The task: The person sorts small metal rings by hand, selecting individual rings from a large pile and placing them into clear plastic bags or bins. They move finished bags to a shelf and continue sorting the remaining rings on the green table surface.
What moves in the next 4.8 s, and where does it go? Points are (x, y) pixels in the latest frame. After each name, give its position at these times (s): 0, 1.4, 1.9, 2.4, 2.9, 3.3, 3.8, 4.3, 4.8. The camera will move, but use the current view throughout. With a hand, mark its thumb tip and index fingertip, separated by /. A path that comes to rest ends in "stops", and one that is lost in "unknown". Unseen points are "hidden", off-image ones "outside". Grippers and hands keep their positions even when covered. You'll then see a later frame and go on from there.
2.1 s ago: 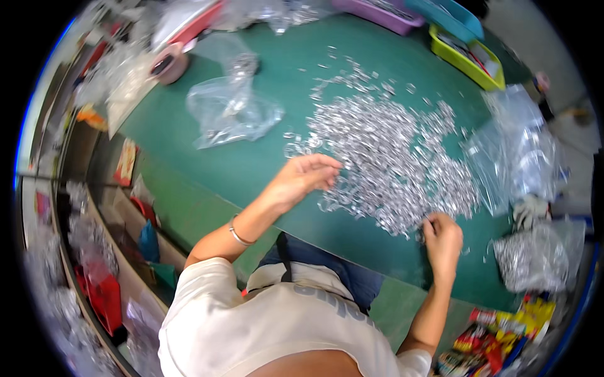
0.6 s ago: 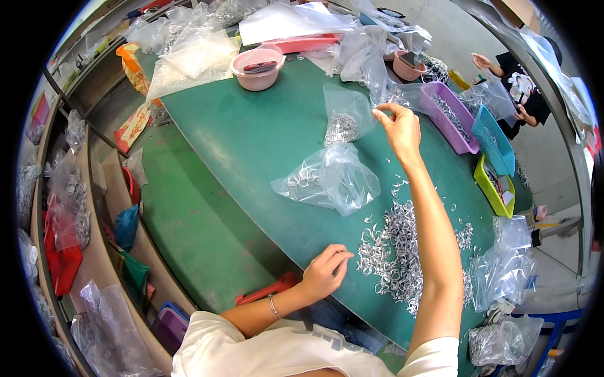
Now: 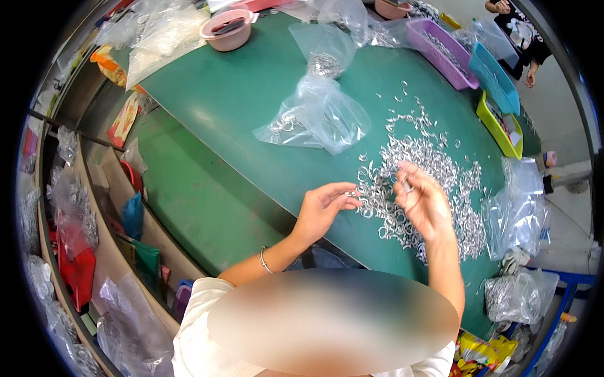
handful of silver metal rings: hidden hidden hidden hidden hidden hidden hidden (462, 240) (444, 247)
left hand: (347, 195)/(354, 187) (421, 237)/(427, 249) (425, 193)/(429, 185) (424, 189)/(427, 185) (424, 192)/(428, 190) (420, 198)/(424, 191) (417, 199)/(417, 195) (420, 169)/(417, 177) (416, 208)/(419, 200)
right hand: (411, 175)/(400, 164) (419, 263)/(425, 248) (451, 227)/(455, 225) (465, 221)/(468, 213) (473, 250)/(470, 240) (471, 241)/(464, 237) (449, 235)/(452, 235) (466, 233)/(460, 229) (432, 239)/(436, 238)

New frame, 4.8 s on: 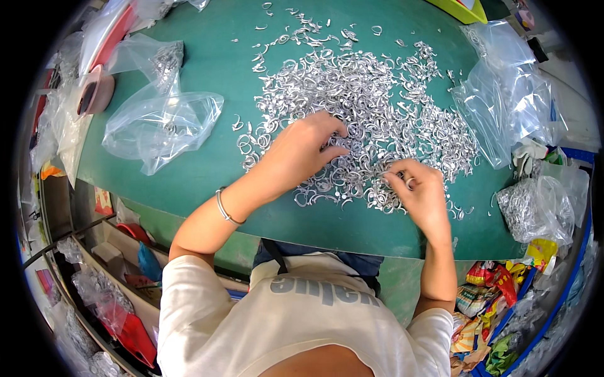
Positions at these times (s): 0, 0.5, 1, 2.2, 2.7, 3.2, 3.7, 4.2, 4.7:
handful of silver metal rings: (309, 120) (306, 121) (304, 121) (283, 114) (287, 113) (291, 112) (278, 112) hidden hidden
handful of silver metal rings: (410, 182) hidden hidden hidden hidden (398, 126) (408, 117) (415, 108) (422, 99)
left hand: (341, 147)/(341, 134) (333, 146)/(332, 137) (311, 91)/(303, 114) (287, 72)/(301, 78) (328, 122)/(323, 111) (295, 93)/(294, 106) (286, 76)/(280, 94) (323, 81)/(326, 83) (325, 64)/(327, 69)
right hand: (387, 177)/(392, 172) (418, 156)/(424, 173) (362, 143)/(370, 127) (353, 144)/(356, 138) (371, 106)/(378, 104) (402, 101)/(393, 106) (385, 107)/(386, 108) (387, 83)/(381, 79) (428, 82)/(417, 82)

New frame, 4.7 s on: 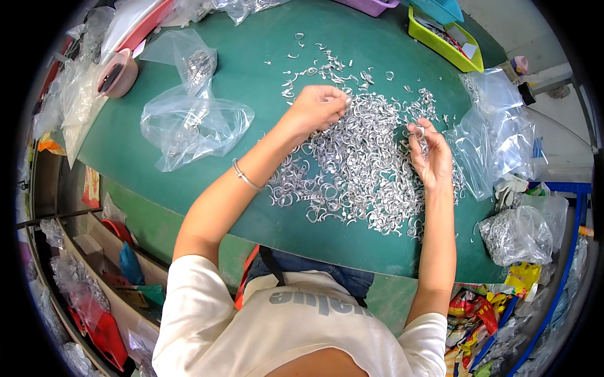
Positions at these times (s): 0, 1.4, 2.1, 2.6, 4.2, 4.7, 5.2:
handful of silver metal rings: hidden (311, 139) (302, 132) (296, 127) hidden hidden hidden
handful of silver metal rings: (421, 139) (401, 156) (402, 152) (403, 150) hidden (398, 129) (412, 149)
left hand: (347, 101)/(348, 105) (331, 125)/(349, 129) (325, 143)/(334, 141) (310, 98)/(321, 95) (320, 103)/(327, 103) (322, 131)/(321, 119) (326, 121)/(324, 118)
right hand: (428, 125)/(418, 125) (399, 137)/(387, 132) (354, 153)/(361, 149) (403, 128)/(402, 138) (395, 139)/(384, 131) (379, 127)/(385, 127) (416, 132)/(412, 128)

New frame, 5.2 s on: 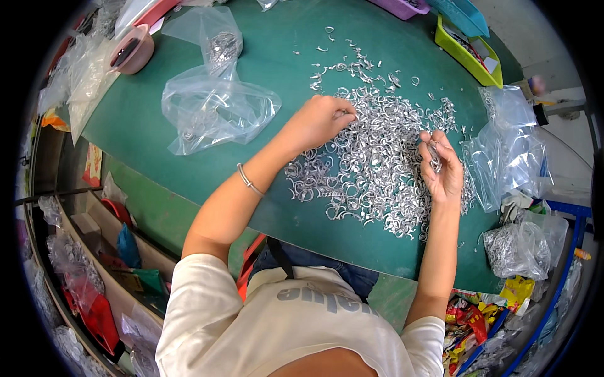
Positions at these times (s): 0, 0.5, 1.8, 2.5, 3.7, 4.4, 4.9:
left hand: (352, 119)/(350, 115) (342, 98)/(352, 104) (335, 122)/(334, 112) (343, 110)/(339, 109) (346, 135)/(349, 127) (359, 114)/(353, 123) (351, 119)/(345, 120)
right hand: (439, 141)/(435, 137) (374, 173)/(375, 166) (393, 174)/(393, 168) (407, 176)/(408, 173) (372, 139)/(373, 131) (406, 161)/(407, 160) (423, 125)/(416, 120)

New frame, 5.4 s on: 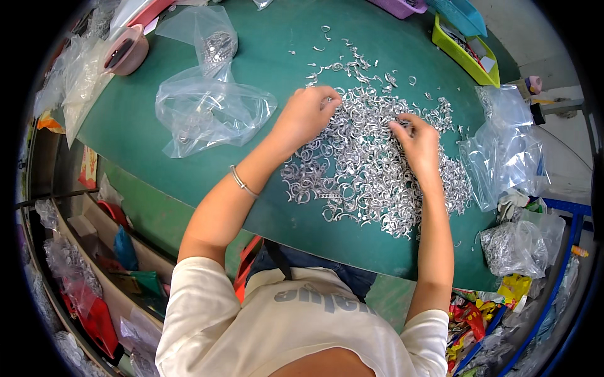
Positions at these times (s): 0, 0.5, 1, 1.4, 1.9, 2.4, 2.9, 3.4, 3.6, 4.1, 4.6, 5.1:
handful of silver metal rings: hidden hidden hidden (324, 114) (336, 129) (344, 141) (337, 185) (352, 166) stops
handful of silver metal rings: (430, 151) (433, 152) (436, 153) (447, 167) (444, 167) hidden hidden hidden hidden hidden hidden hidden
left hand: (337, 102)/(336, 100) (341, 123)/(338, 111) (331, 117)/(334, 111) (341, 91)/(339, 102) (348, 120)/(362, 122) (363, 126)/(368, 137) (361, 150)/(378, 165) (361, 150)/(372, 152) (360, 154)/(370, 150) (357, 158)/(370, 155) (360, 160)/(372, 158) (354, 137)/(362, 167)
right hand: (394, 127)/(400, 123) (394, 106)/(400, 112) (437, 131)/(430, 136) (450, 146)/(442, 138) (442, 147)/(438, 152) (394, 141)/(399, 138) (357, 177)/(359, 168) (504, 114)/(508, 107) (517, 119)/(527, 125) (529, 111)/(530, 113) (538, 124)/(535, 121) (524, 119)/(522, 116)

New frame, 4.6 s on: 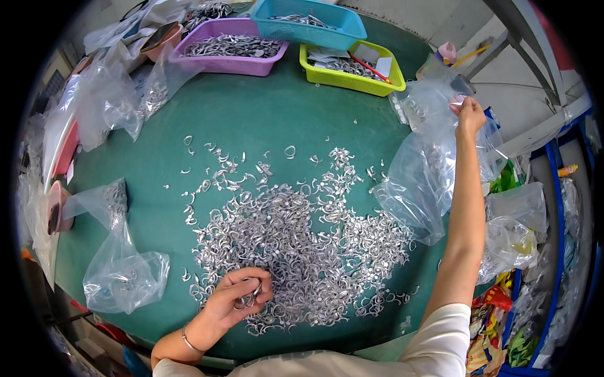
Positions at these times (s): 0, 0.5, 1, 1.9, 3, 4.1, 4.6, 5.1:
handful of silver metal rings: (248, 297) (246, 295) (260, 300) (261, 285) (257, 296) hidden (251, 299) (251, 299)
empty clear plastic bag: (444, 123) (442, 119) (429, 110) (448, 99) (447, 94) (442, 124) (440, 119) (436, 87)
left hand: (252, 283)/(264, 274) (238, 263)/(256, 289) (266, 277)/(285, 280) (261, 252)/(273, 276) (266, 275)/(283, 275) unknown
right hand: (467, 98)/(462, 96) (449, 102)/(445, 99) (454, 97)/(448, 95) (481, 63)/(481, 59) (482, 89)/(489, 86) (418, 120)/(416, 120) (424, 115)/(422, 114) (435, 98)/(433, 95)

